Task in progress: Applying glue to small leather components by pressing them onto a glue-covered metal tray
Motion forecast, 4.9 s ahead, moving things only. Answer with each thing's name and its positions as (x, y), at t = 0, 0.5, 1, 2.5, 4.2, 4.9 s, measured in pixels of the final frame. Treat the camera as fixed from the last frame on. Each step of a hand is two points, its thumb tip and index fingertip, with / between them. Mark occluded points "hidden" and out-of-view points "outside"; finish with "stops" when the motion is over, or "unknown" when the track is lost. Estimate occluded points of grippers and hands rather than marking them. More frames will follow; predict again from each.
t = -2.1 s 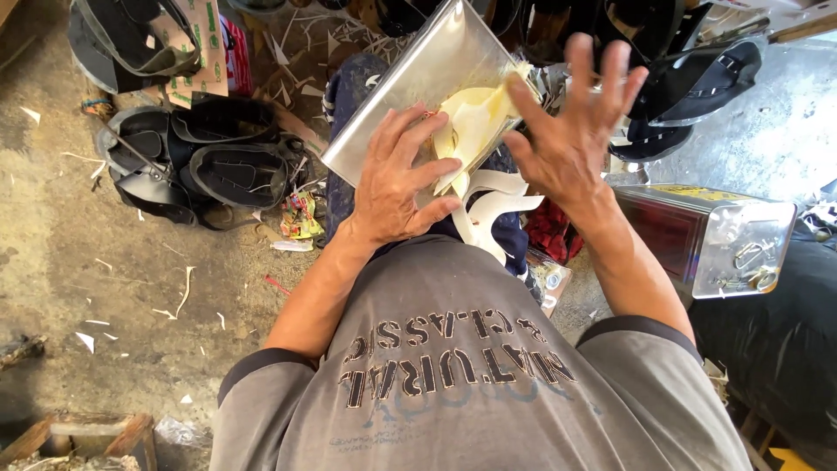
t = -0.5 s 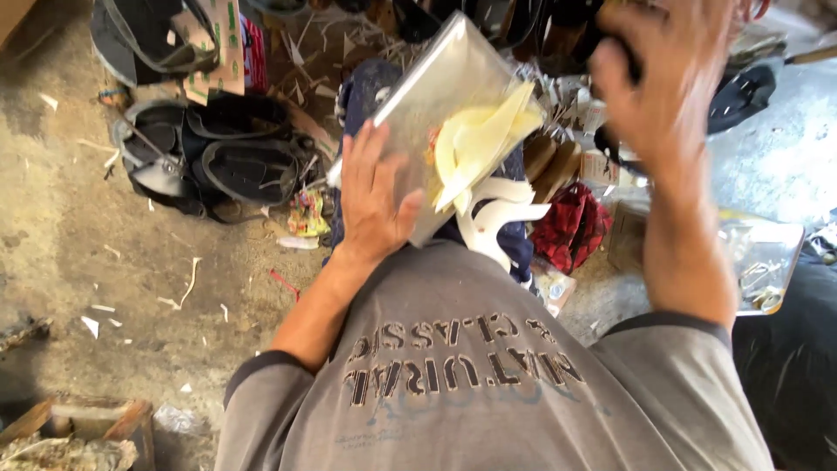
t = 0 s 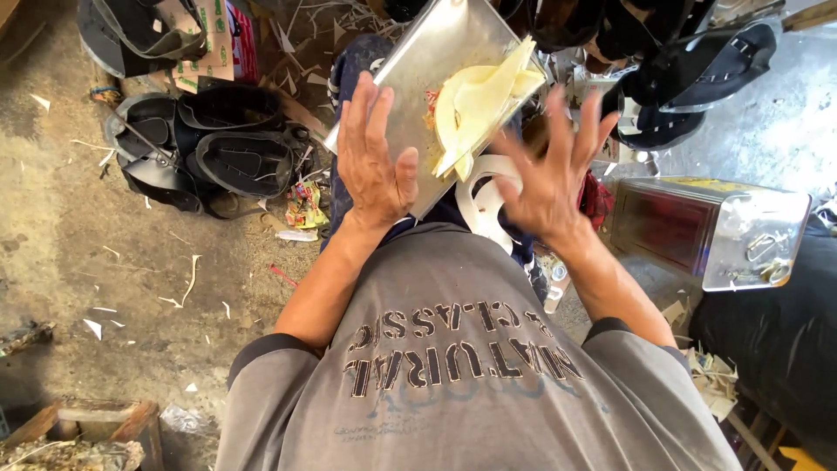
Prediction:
curved white leather strip: hidden hidden hidden (513, 150) (474, 85) (468, 84)
left hand: (408, 150)/(387, 93) (407, 152)/(386, 94) (410, 153)/(387, 93) (414, 154)/(391, 94) (457, 151)/(450, 84) (466, 164)/(461, 99)
right hand: (494, 180)/(486, 136) (437, 217)/(436, 166) (449, 148)/(456, 79) (554, 151)/(585, 103) outside (542, 75)/(612, 2)

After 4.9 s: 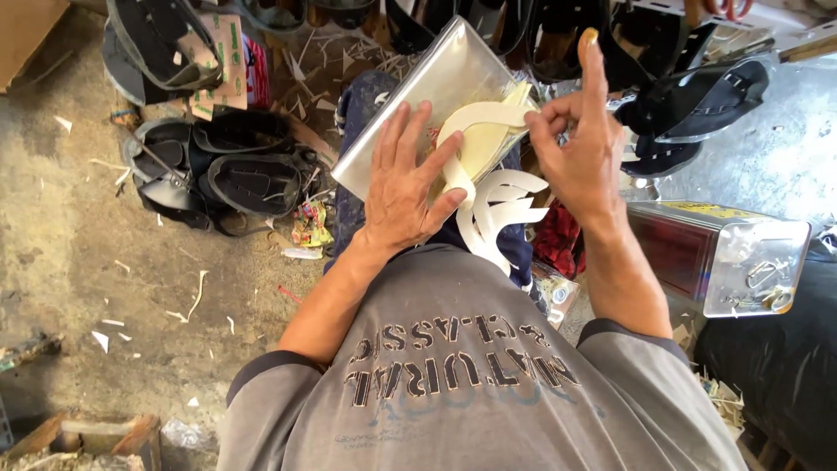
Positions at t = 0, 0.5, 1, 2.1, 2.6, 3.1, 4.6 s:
left hand: (464, 194)/(459, 133) (463, 188)/(460, 136) (461, 188)/(458, 134) (430, 187)/(410, 122) (430, 180)/(412, 113) (423, 173)/(407, 112) (420, 173)/(403, 114)
right hand: (538, 109)/(602, 47) (544, 125)/(569, 80) (497, 167)/(521, 120) (459, 209)/(436, 142) outside outside (461, 204)/(449, 155)

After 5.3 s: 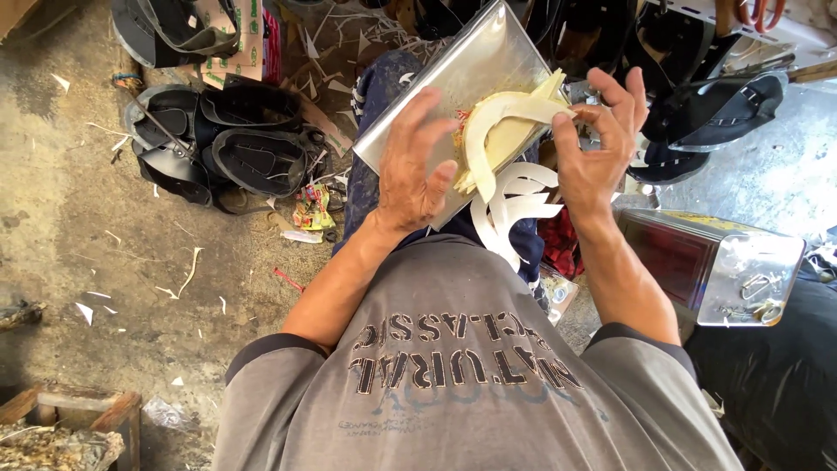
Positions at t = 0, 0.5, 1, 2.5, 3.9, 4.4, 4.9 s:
curved white leather strip: (492, 109) (496, 103) (507, 99) (498, 100) (488, 105) stops
left hand: (448, 163)/(455, 122) (477, 166)/(477, 127) (477, 159)/(468, 110) (476, 159)/(480, 127) (474, 146)/(434, 85) (460, 139)/(444, 90) (449, 143)/(442, 103)
right hand: (562, 114)/(562, 122) (556, 118)/(594, 69) outside (518, 151)/(559, 103) unknown

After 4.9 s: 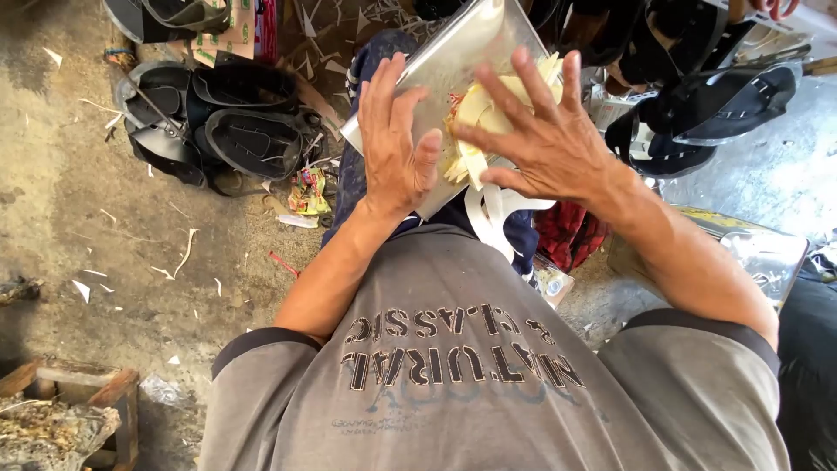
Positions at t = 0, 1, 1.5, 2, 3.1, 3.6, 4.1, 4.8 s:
pointed white leather piece: hidden hidden hidden outside (508, 91) (509, 95) (512, 103) (507, 107)
left hand: (434, 137)/(430, 93) (433, 140)/(436, 85) (428, 133)/(433, 85) (434, 137)/(439, 96) (483, 174)/(487, 115) (489, 198)/(493, 117) (490, 191)/(502, 127) (489, 185)/(496, 130)

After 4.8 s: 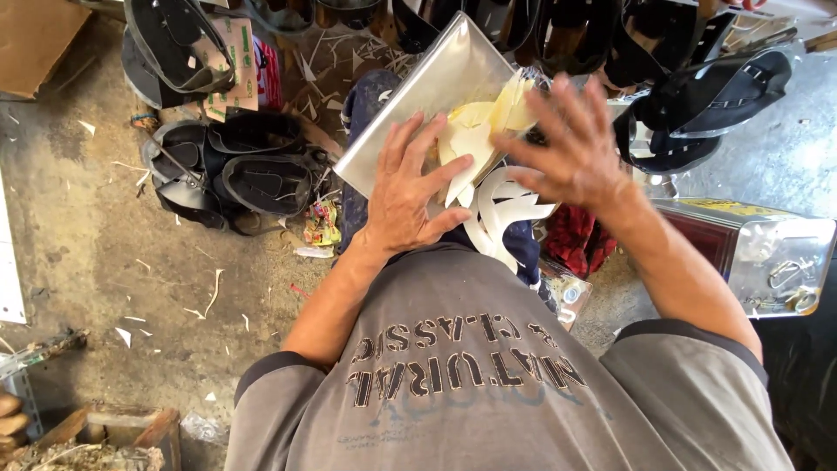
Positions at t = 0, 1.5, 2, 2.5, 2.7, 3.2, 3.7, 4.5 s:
left hand: (469, 214)/(472, 161) (434, 210)/(420, 133) (422, 203)/(409, 137) (418, 204)/(406, 139) (418, 203)/(406, 137) (418, 202)/(409, 138) (412, 205)/(404, 140) (432, 210)/(450, 163)

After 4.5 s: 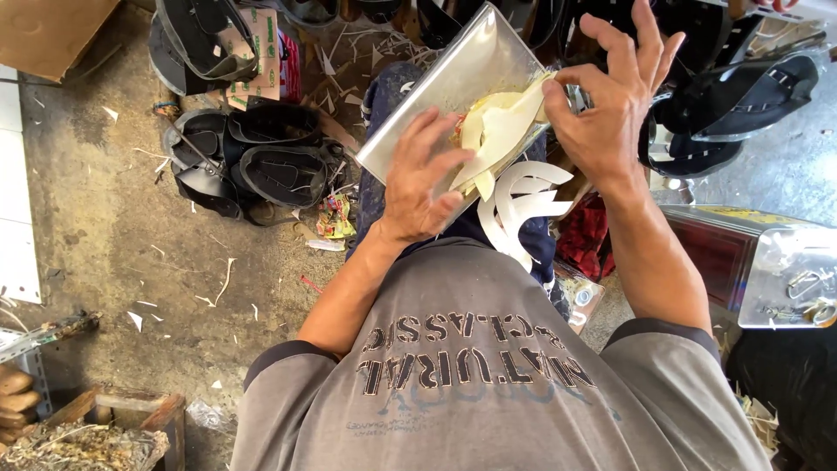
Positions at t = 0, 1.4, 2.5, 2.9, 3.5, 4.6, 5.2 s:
curved white leather strip: hidden hidden hidden hidden hidden (551, 161) (493, 100)
left hand: (456, 199)/(474, 153) (487, 204)/(495, 149) (491, 198)/(498, 155) (461, 194)/(450, 122) (455, 196)/(445, 125) (456, 197)/(447, 118) (459, 188)/(455, 119)
right hand: (553, 79)/(557, 88) outside (505, 160)/(531, 92) (486, 196)/(484, 130) (506, 188)/(483, 138) (589, 172)/(654, 120) (510, 201)/(528, 153)

